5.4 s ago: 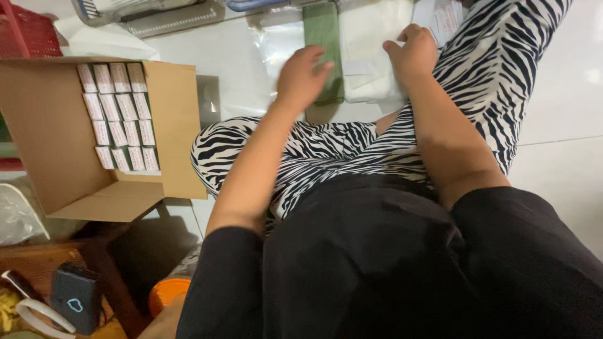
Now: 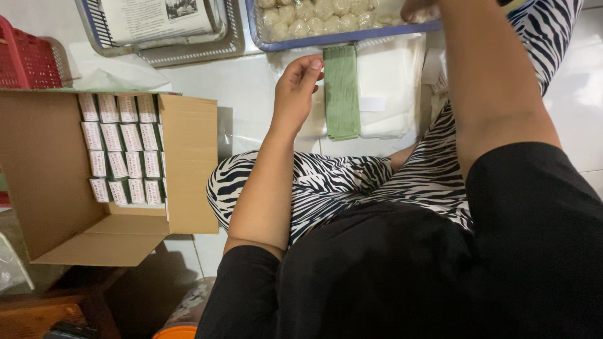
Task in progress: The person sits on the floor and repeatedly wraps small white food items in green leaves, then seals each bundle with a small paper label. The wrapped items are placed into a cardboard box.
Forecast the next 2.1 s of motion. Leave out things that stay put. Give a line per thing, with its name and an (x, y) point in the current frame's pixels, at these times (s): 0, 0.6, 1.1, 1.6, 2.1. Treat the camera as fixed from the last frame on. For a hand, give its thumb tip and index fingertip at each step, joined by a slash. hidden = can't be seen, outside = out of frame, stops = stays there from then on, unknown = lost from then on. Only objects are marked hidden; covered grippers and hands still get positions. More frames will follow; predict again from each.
small white food ball: hidden (366, 45) (361, 83) (384, 108) (371, 106)
translucent plastic wrapping sheet: hidden (372, 66) (353, 103) (383, 112) (381, 103)
left hand: (316, 64)/(320, 59) (316, 70)/(337, 49) (306, 83)/(309, 72) (323, 97)/(358, 71) (359, 100)/(375, 75)

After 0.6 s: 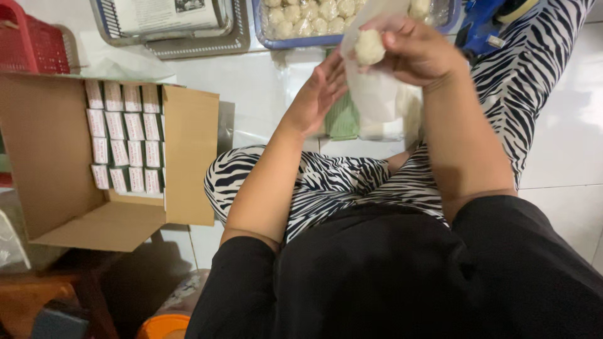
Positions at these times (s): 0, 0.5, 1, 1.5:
small white food ball: (369, 47) (363, 85) (384, 110) (372, 108)
translucent plastic wrapping sheet: (374, 68) (355, 104) (383, 114) (382, 105)
left hand: (320, 69)/(341, 50) (309, 82)/(313, 71) (324, 96)/(360, 73) (360, 101)/(378, 77)
right hand: (388, 37)/(365, 32) (379, 77)/(359, 69) (400, 105)/(383, 78) (387, 105)/(412, 70)

